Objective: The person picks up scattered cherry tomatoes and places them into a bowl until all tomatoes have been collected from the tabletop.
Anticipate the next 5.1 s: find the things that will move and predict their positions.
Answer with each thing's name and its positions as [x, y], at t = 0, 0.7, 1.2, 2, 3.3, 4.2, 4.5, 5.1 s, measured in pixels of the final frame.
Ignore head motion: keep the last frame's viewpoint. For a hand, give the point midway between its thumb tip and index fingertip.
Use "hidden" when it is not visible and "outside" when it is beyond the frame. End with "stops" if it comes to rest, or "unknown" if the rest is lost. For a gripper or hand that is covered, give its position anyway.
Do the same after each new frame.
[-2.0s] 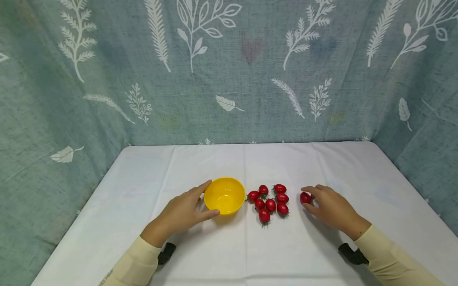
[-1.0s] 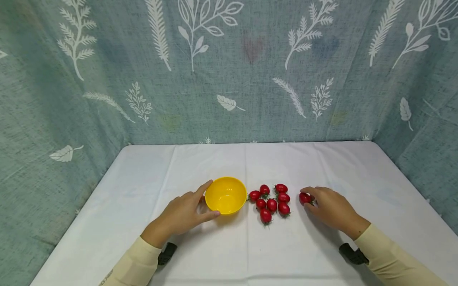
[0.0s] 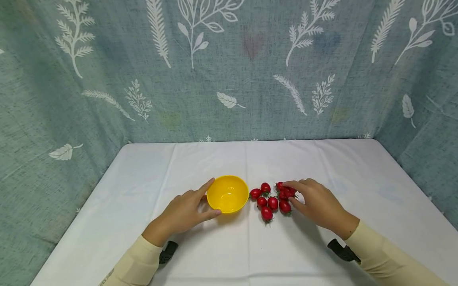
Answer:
red cherry tomato: [289, 191] [259, 185] [248, 186] [235, 190] [226, 200] stops
right hand: [277, 193] [249, 189] [237, 188] [225, 192] [233, 190] [272, 189] stops

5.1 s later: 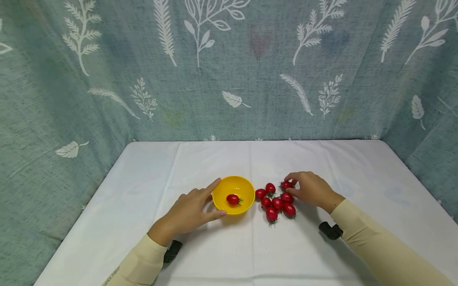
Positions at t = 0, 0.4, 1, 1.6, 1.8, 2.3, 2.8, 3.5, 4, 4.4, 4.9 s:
red cherry tomato: [287, 186] [287, 184] [274, 180] [253, 186] [248, 186] [242, 189] [239, 193] stops
right hand: [277, 187] [277, 185] [264, 183] [243, 188] [238, 188] [232, 192] [228, 195] [227, 197] [228, 194] [240, 192] [253, 191]

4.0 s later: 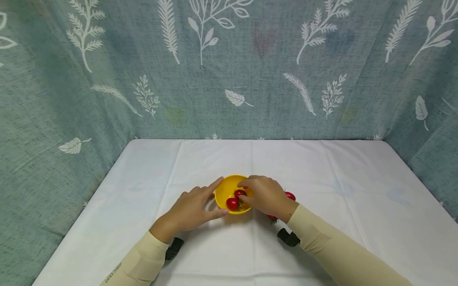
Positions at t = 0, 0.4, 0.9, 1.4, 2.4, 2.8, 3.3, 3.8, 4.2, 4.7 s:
red cherry tomato: [272, 188] [272, 188] [272, 188] [272, 188] [273, 188] [274, 190] [274, 189] [266, 185] [256, 187] [245, 193]
right hand: [230, 193] [242, 191] [255, 190] [261, 190] [262, 191] [262, 191] [263, 191] [255, 188] [245, 190] [235, 197]

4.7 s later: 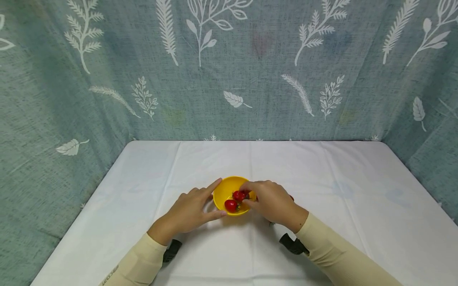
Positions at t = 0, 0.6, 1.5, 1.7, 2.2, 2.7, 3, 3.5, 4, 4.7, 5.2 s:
red cherry tomato: [261, 194] [261, 194] [261, 194] [261, 194] [261, 194] [261, 194] [261, 193] [261, 192] [262, 188] [260, 183] [251, 187]
right hand: [233, 198] [229, 201] [231, 198] [237, 192] [249, 189] [250, 191] [249, 193] [249, 193] [250, 190] [249, 186] [240, 190]

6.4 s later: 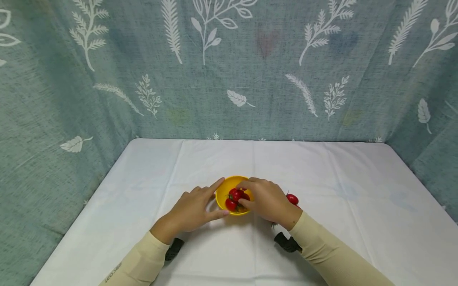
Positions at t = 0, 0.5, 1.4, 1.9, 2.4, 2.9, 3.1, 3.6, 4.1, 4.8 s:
red cherry tomato: [292, 199] [292, 199] [292, 199] [292, 199] [291, 198] [288, 193] [283, 191] [267, 190] [254, 194] [249, 198]
right hand: [229, 196] [247, 194] [281, 198] [280, 197] [279, 196] [275, 192] [270, 191] [255, 190] [242, 196] [236, 200]

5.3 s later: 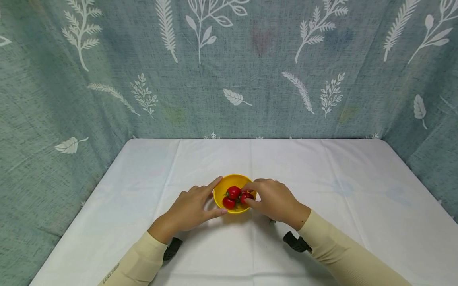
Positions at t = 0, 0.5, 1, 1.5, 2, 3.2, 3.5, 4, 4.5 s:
red cherry tomato: [295, 209] [295, 209] [295, 209] [295, 209] [296, 210] [284, 201] [272, 199] [254, 197] [241, 199]
right hand: [236, 198] [258, 194] [280, 200] [285, 210] [285, 211] [273, 202] [262, 200] [243, 199] [232, 201]

